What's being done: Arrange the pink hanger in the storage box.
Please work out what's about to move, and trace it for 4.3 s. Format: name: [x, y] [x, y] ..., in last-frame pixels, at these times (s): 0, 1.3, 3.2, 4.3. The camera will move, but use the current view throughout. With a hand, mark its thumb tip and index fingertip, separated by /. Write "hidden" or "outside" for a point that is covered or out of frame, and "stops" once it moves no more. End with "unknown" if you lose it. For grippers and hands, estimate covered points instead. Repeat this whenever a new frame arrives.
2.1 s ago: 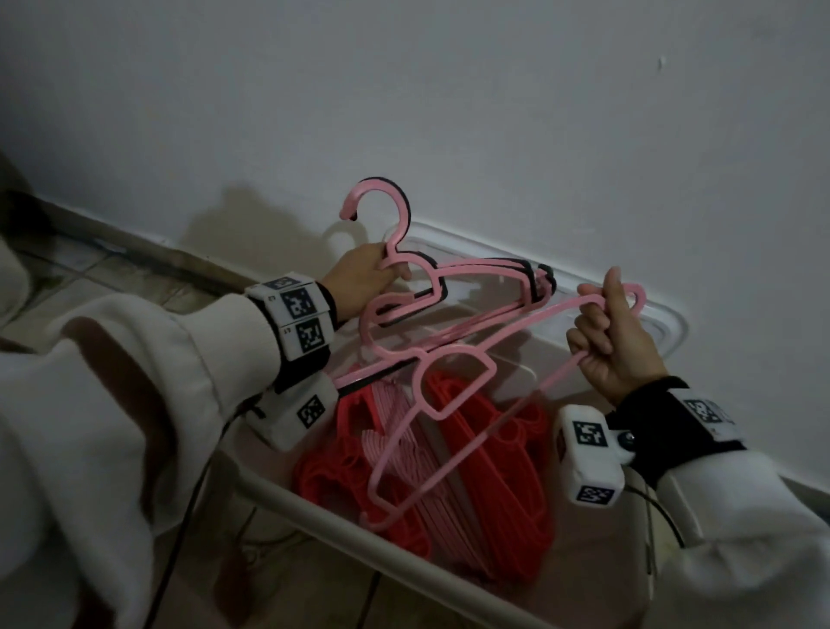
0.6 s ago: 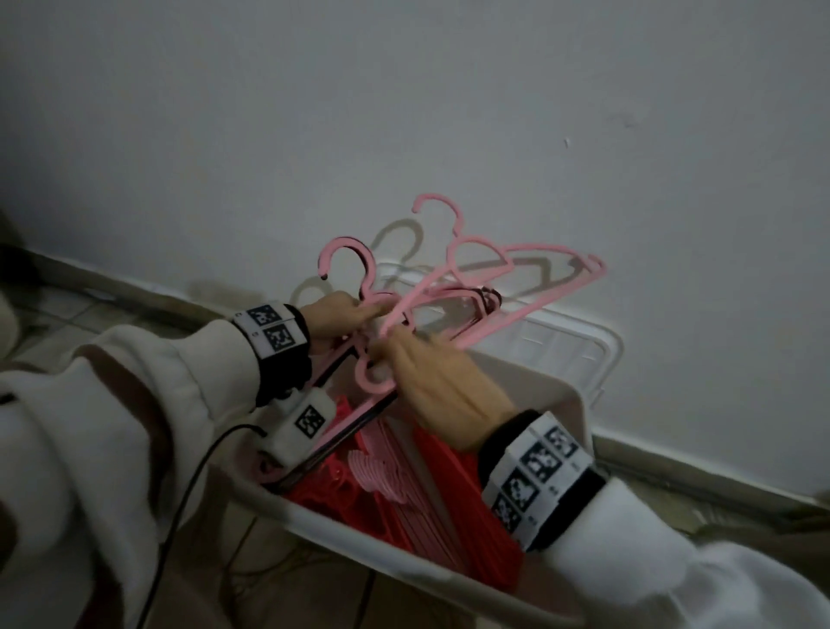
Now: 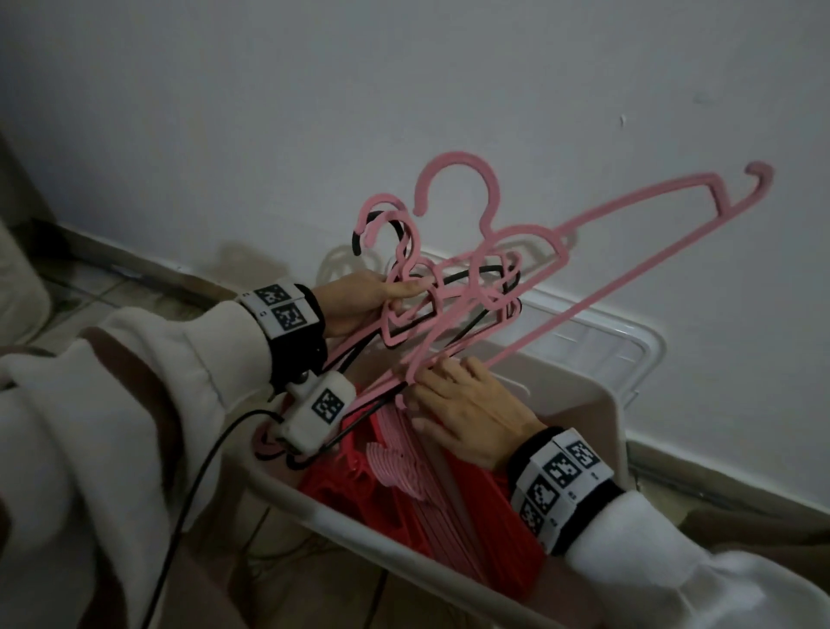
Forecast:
pink plastic hanger: [558, 275] [461, 304] hidden hidden
bunch of pink and black hangers: [402, 331] [422, 334] [437, 468] [442, 489]
left hand: [436, 289]/[408, 314] [436, 324]/[435, 321] [394, 445]/[383, 443] [422, 439]/[410, 438]
right hand: [414, 417]/[417, 402] [405, 390]/[390, 386] [432, 420]/[449, 402] [453, 484]/[452, 465]

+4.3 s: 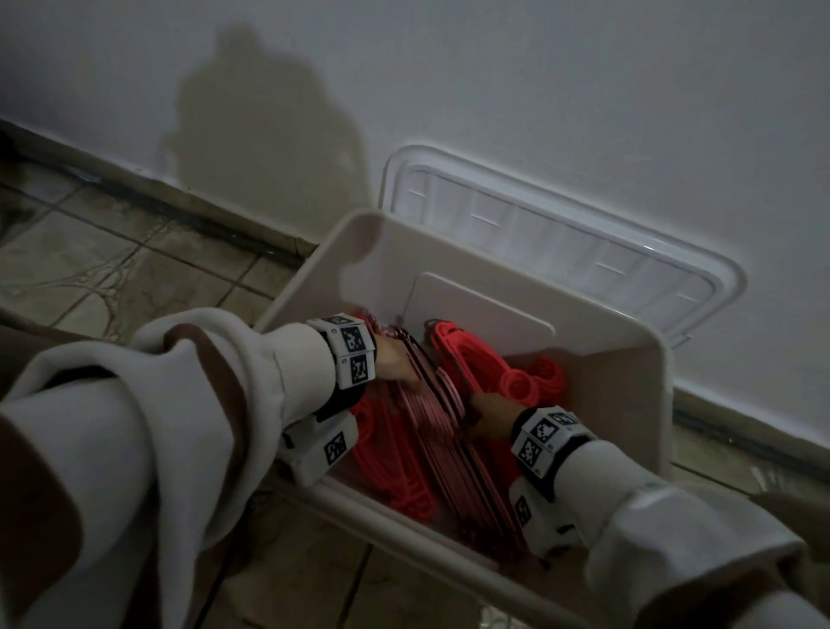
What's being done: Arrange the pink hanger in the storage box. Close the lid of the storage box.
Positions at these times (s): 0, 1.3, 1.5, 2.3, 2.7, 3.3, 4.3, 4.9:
bunch of pink and black hangers: [447, 428] [446, 433] [456, 432] [425, 402] [425, 402] [425, 402] hidden hidden
white storage box lid: [555, 246] [555, 246] [555, 246] [578, 231] [575, 239] [628, 215] [470, 461] [489, 441]
left hand: [426, 388]/[412, 383] [428, 419]/[417, 374] [431, 381]/[427, 343] [475, 186]/[504, 152] [480, 184]/[500, 159] [480, 120]/[483, 105] [311, 520]/[301, 483] [380, 454]/[353, 430]
right hand: [460, 432]/[459, 410] [457, 446]/[455, 422] [466, 424]/[464, 385] [648, 276]/[639, 231] [626, 250]/[623, 221] [711, 187]/[718, 152] [519, 594]/[521, 573] [514, 556]/[544, 534]

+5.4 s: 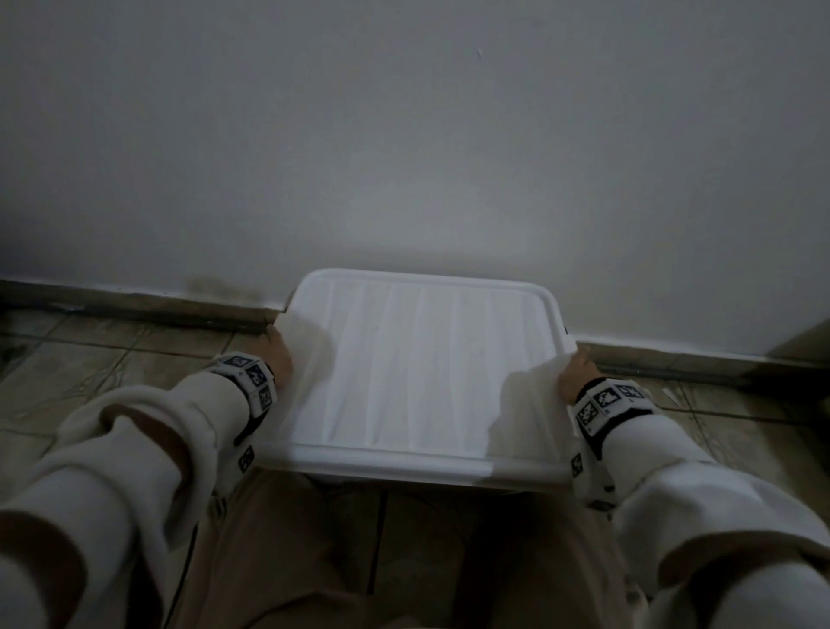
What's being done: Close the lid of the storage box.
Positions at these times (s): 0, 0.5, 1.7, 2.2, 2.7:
left hand: [282, 350]/[260, 331] [279, 357]/[255, 351] [279, 357]/[262, 345] [280, 356]/[263, 321] [294, 340]/[277, 308]
right hand: [566, 373]/[587, 354] [551, 377]/[585, 389] [557, 380]/[546, 389] [573, 375]/[579, 374] [575, 363]/[579, 372]

